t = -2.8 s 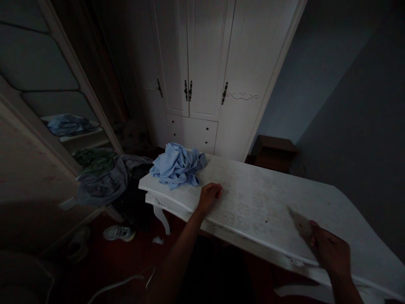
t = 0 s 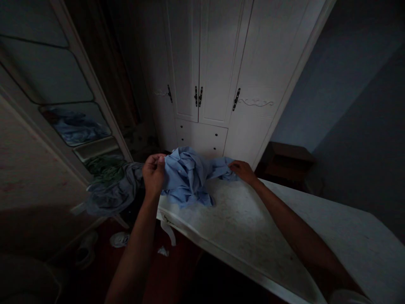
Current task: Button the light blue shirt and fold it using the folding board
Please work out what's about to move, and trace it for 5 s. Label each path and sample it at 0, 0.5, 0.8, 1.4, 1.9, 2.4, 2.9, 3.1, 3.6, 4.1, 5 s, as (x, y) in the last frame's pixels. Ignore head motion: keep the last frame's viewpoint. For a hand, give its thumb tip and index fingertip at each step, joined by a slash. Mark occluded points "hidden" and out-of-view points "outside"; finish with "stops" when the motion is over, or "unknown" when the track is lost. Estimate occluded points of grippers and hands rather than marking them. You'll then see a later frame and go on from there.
light blue shirt: (189, 177) (258, 184) (289, 205) (261, 208) (270, 218) (326, 221) (320, 194) (278, 217) (262, 236) stops
left hand: (164, 157)/(164, 158) (173, 130)/(172, 135) (196, 128)/(197, 128) (243, 190)/(249, 180) (255, 195)/(245, 196) (257, 180)/(248, 177) (286, 76)/(282, 57) (261, 133)/(263, 118) (249, 181)/(242, 181) (253, 163)/(246, 154) unknown

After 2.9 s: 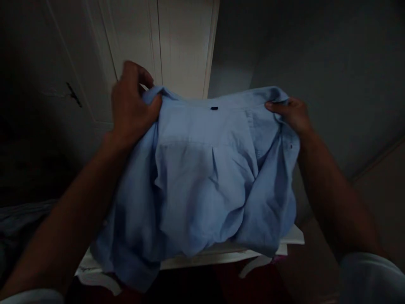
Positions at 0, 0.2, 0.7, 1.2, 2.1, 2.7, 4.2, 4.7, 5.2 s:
light blue shirt: (202, 177) (197, 204) (196, 226) (198, 226) (197, 223) (196, 221) (200, 231) (199, 227) (200, 228)
left hand: (159, 94)/(153, 78) (174, 138)/(175, 126) (179, 181)/(176, 184) (181, 164)/(175, 158) unknown
right hand: (263, 107)/(265, 105) (236, 139)/(238, 131) (230, 169)/(230, 172) (226, 170)/(226, 166) (247, 213)/(251, 215) (233, 202)/(231, 199) (259, 295)/(239, 263) (253, 271)/(246, 249) (232, 263)/(226, 250)

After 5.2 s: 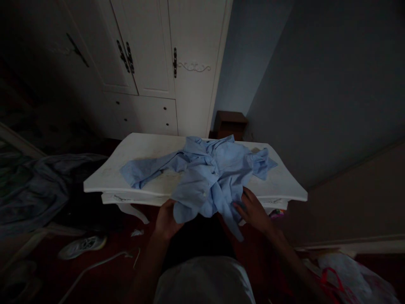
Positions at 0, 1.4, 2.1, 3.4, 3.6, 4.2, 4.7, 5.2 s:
left hand: (178, 199)/(182, 199) (183, 201)/(183, 201) (184, 208)/(186, 206) (175, 220)/(171, 208) (143, 253)/(138, 238) (170, 216)/(172, 204) (225, 188)/(226, 171) (214, 163)/(212, 164)
right hand: (236, 204)/(232, 196) (199, 142)/(196, 139) (214, 137)/(211, 131) (222, 161)/(219, 152) (221, 160)/(219, 153) (243, 180)/(243, 167) (255, 206)/(256, 198) (241, 204)/(245, 180)

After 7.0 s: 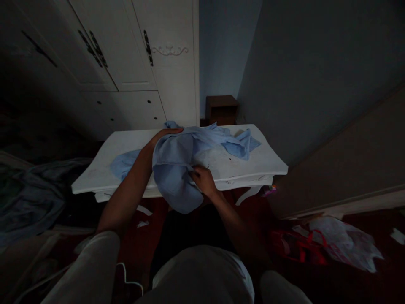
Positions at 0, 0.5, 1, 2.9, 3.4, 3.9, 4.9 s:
light blue shirt: (180, 160) (193, 168) (194, 165) (192, 167) (193, 167) (193, 164) (188, 164)
left hand: (179, 130)/(177, 131) (202, 130)/(202, 138) (177, 163)/(177, 158) (174, 128)/(170, 122) (190, 109)/(189, 110) (155, 140)/(150, 138) (141, 129)/(138, 124)
right hand: (190, 173)/(188, 172) (218, 195)/(214, 197) unknown

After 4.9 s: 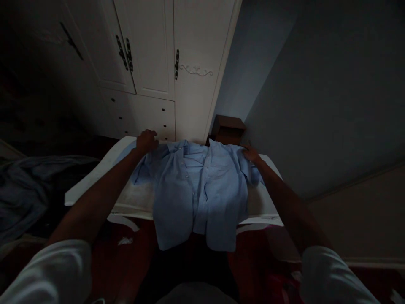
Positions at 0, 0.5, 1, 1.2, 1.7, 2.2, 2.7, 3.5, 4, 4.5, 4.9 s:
left hand: (158, 141)/(156, 135) (209, 180)/(213, 167) (203, 179)/(207, 169) (203, 179)/(207, 169) (195, 187)/(189, 188) (187, 198)/(180, 200) (174, 200)/(171, 200) (176, 205)/(176, 208) (193, 199)/(196, 195) (206, 207)/(198, 196) (197, 203)/(194, 194)
right hand: (240, 149)/(239, 147) (249, 169)/(246, 165) (276, 169)/(276, 169) (270, 167)/(269, 164) (209, 197)/(204, 196) (206, 199)/(202, 195) (208, 201)/(204, 198) (198, 210)/(203, 200) (208, 207)/(205, 208) (219, 213)/(217, 216) (234, 205)/(227, 199)

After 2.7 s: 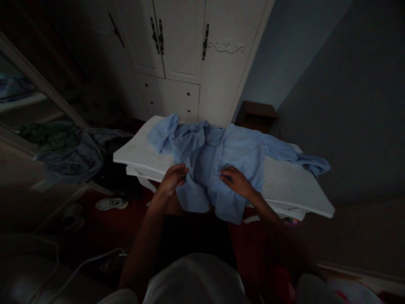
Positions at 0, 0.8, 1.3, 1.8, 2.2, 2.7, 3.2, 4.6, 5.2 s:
light blue shirt: (212, 165) (210, 164) (215, 163) (217, 162) (219, 161) (218, 160) (218, 161) (219, 159) (219, 158)
left hand: (189, 169)/(187, 170) (191, 173)/(191, 177) (206, 171)/(210, 169) (217, 182)/(211, 172) (210, 176)/(208, 169) (209, 179)/(209, 173) (212, 178)/(210, 176) (219, 178)/(220, 177) (222, 177)/(223, 177)
right hand: (221, 177)/(217, 174) (210, 183)/(215, 176) (220, 182)/(217, 183) (229, 189)/(228, 192) (246, 185)/(240, 179) (225, 182)/(226, 174) (228, 178)/(225, 179) (221, 177)/(223, 170) (223, 176)/(223, 170)

